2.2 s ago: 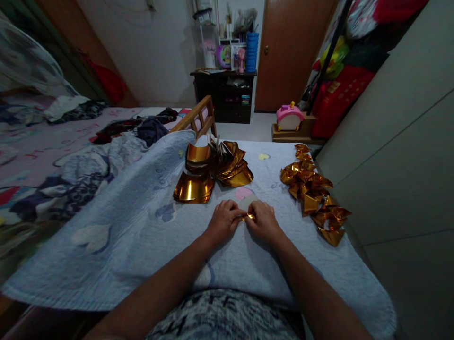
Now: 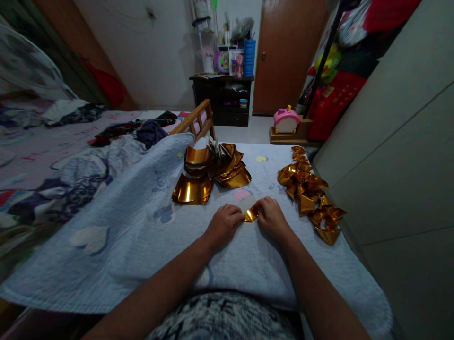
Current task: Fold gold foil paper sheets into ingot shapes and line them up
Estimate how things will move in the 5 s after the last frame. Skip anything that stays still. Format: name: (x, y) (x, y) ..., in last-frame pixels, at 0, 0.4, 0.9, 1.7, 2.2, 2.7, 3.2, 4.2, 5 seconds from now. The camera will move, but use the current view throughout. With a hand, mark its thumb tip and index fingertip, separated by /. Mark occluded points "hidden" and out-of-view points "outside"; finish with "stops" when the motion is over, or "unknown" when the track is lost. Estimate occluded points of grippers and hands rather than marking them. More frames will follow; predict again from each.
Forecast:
gold foil paper sheet: (248, 211) (247, 212) (247, 212) (247, 212) (249, 212) (248, 210) (244, 210) (239, 208) (240, 211)
left hand: (243, 220)/(247, 220) (244, 223)/(246, 219) (244, 224)/(246, 218) (245, 221)/(246, 217) (246, 217)/(243, 218) (244, 216)/(247, 213) (234, 211)/(240, 211) (242, 213)/(243, 207) (235, 213)/(243, 209)
right hand: (261, 212)/(255, 210) (258, 213)/(251, 210) (256, 215)/(249, 211) (253, 211)/(249, 211) (250, 218)/(245, 211) (258, 212)/(252, 210) (255, 214)/(250, 213) (244, 219)/(238, 217) (240, 224)/(236, 221)

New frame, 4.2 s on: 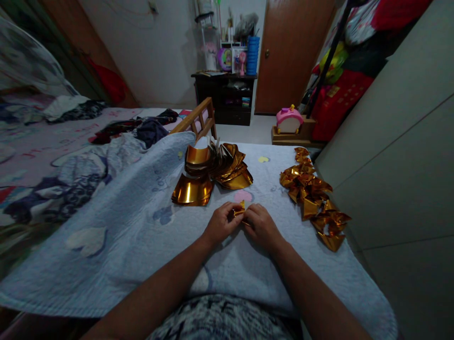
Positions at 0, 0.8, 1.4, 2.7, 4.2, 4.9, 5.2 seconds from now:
left hand: (243, 215)/(244, 209) (236, 215)/(244, 211) (237, 215)/(238, 216) stops
right hand: (245, 221)/(239, 219) (241, 226)/(237, 224) (242, 227)/(238, 228) (244, 221)/(246, 224) stops

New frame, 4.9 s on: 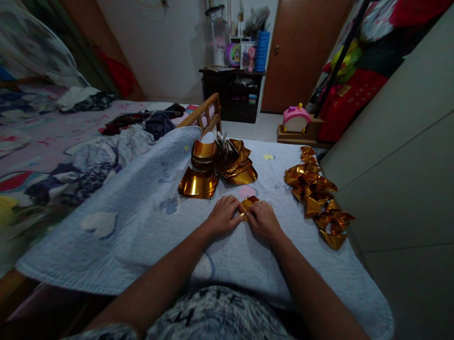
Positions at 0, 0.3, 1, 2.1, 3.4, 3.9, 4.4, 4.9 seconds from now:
right hand: (246, 213)/(249, 217) (244, 216)/(248, 218) (248, 217)/(249, 220) (248, 215)/(248, 218) (245, 217)/(247, 215) (248, 217)/(250, 210) (261, 216)/(257, 206) (258, 206)/(252, 208)

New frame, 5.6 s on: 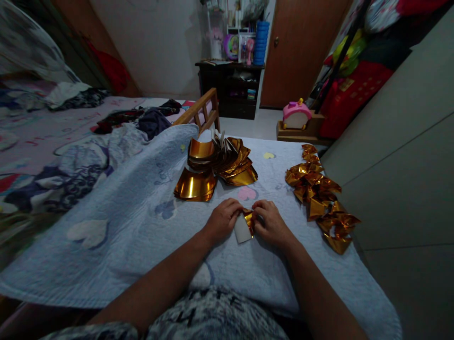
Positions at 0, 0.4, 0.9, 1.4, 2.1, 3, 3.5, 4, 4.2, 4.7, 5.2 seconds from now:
gold foil paper sheet: (245, 223) (244, 224) (244, 223) (250, 208) stops
left hand: (239, 211)/(245, 212) (240, 215)/(246, 210) (239, 214)/(241, 215) (250, 236)/(251, 216) (248, 223)/(247, 225) (247, 220)/(245, 221) (246, 218)/(244, 219) stops
right hand: (258, 221)/(252, 221) (259, 223)/(249, 218) (260, 228)/(250, 229) (262, 213)/(259, 212) (262, 214)/(259, 212) (252, 222)/(252, 221) (255, 219)/(252, 221) (250, 221)/(252, 221) stops

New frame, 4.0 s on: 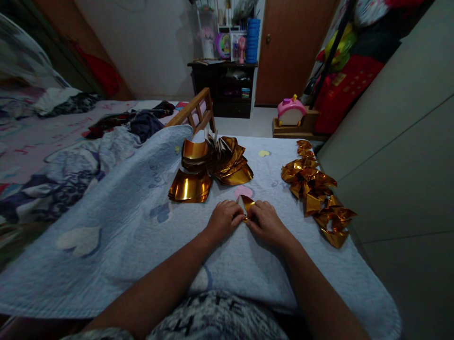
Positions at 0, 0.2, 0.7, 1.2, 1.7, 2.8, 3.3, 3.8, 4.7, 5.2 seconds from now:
left hand: (244, 216)/(242, 218) (245, 216)/(242, 217) (245, 215)/(242, 217) (246, 215)/(242, 217) (241, 217)/(245, 217) (239, 214)/(244, 215) (239, 215)/(244, 215) (237, 213)/(238, 210) (235, 209)/(241, 205) (237, 210)/(240, 209)
right hand: (247, 220)/(250, 220) (248, 220)/(250, 220) (247, 218)/(249, 218) (246, 218)/(249, 218) (247, 218)/(249, 218) (241, 215)/(248, 214) (248, 216)/(248, 214) (246, 220)/(248, 216) (256, 215)/(250, 213) (256, 214)/(251, 215)

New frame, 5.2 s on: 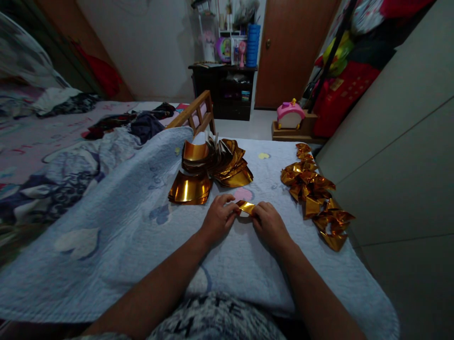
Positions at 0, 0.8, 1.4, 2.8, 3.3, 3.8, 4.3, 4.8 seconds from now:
left hand: (237, 212)/(239, 212) (240, 214)/(242, 214) (239, 211)/(238, 210) (244, 214)/(240, 220) (245, 217)/(241, 223) (245, 216)/(240, 224) stops
right hand: (256, 216)/(251, 218) (256, 215)/(252, 217) (256, 211)/(252, 211) (250, 215)/(249, 216) (250, 216)/(250, 218) (247, 217)/(250, 223) (252, 220)/(246, 226) (256, 224)/(244, 220)

